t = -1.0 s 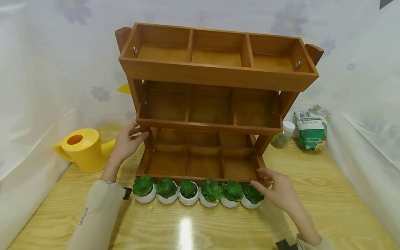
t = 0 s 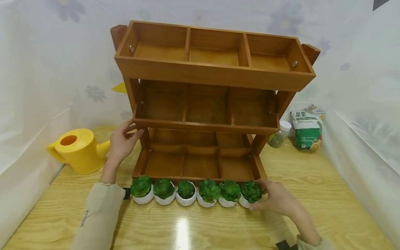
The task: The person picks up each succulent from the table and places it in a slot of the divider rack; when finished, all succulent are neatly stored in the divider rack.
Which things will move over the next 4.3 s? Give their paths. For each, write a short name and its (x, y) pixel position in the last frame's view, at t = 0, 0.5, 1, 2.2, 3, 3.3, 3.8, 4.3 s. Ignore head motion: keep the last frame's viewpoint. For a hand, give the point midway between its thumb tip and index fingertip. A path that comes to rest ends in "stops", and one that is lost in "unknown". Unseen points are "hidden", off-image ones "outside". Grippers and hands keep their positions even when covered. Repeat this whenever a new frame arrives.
succulent in white pot: (251, 194) (251, 194) (252, 195) (248, 158) (233, 163) (234, 162) (237, 165) (236, 165)
right hand: (253, 196) (250, 196) (253, 195) (251, 156) (236, 160) (237, 162) (238, 165) (246, 163)

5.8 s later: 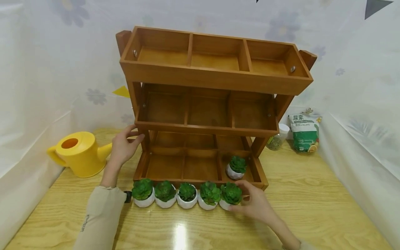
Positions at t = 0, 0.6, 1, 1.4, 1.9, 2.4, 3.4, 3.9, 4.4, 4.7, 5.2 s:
succulent in white pot: (231, 197) (231, 197) (233, 197) (237, 194) (234, 182) (225, 170) (207, 160) (202, 159) (197, 161) (197, 164) (198, 165)
right hand: (232, 196) (230, 198) (232, 198) (237, 192) (237, 178) (228, 167) (208, 156) (203, 155) (198, 159) (199, 162) (201, 163)

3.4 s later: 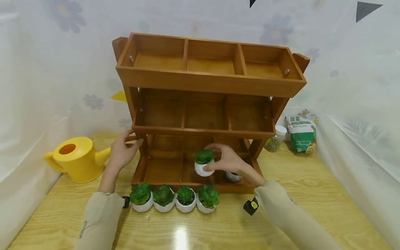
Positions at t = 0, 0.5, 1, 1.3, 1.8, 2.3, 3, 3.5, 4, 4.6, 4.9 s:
succulent in white pot: (204, 162) (200, 162) (196, 164) (196, 167) (197, 168) (195, 171) stops
right hand: (206, 159) (200, 158) (196, 162) (198, 165) (200, 166) (200, 170) (207, 168) (217, 188) (218, 200) (210, 203) (209, 202)

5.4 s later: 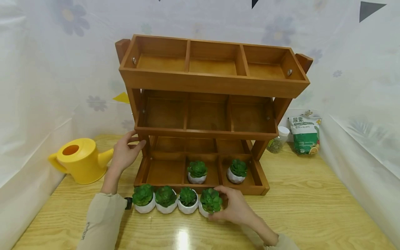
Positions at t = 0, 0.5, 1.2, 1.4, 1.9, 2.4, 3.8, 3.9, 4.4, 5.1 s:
succulent in white pot: (211, 202) (211, 202) (208, 182) (203, 173) (191, 161) (176, 160) (158, 170) stops
right hand: (211, 204) (213, 201) (211, 180) (207, 171) (194, 158) (178, 157) (161, 169) (162, 170) (171, 167) (180, 185)

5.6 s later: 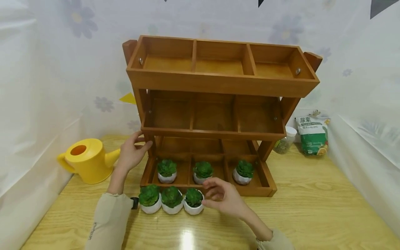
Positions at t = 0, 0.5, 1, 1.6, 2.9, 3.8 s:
small dark succulent in white pot: (194, 201) (194, 202) (193, 205) (193, 207) (202, 158) (232, 116)
right hand: (204, 194) (197, 201) (194, 206) (193, 209) (204, 158) (235, 118)

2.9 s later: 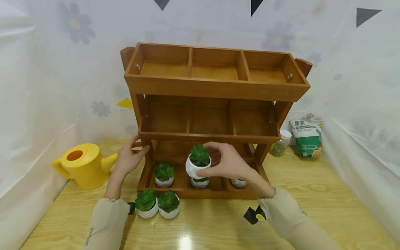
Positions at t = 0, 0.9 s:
small dark succulent in white pot: (199, 161) (228, 119)
right hand: (200, 161) (231, 121)

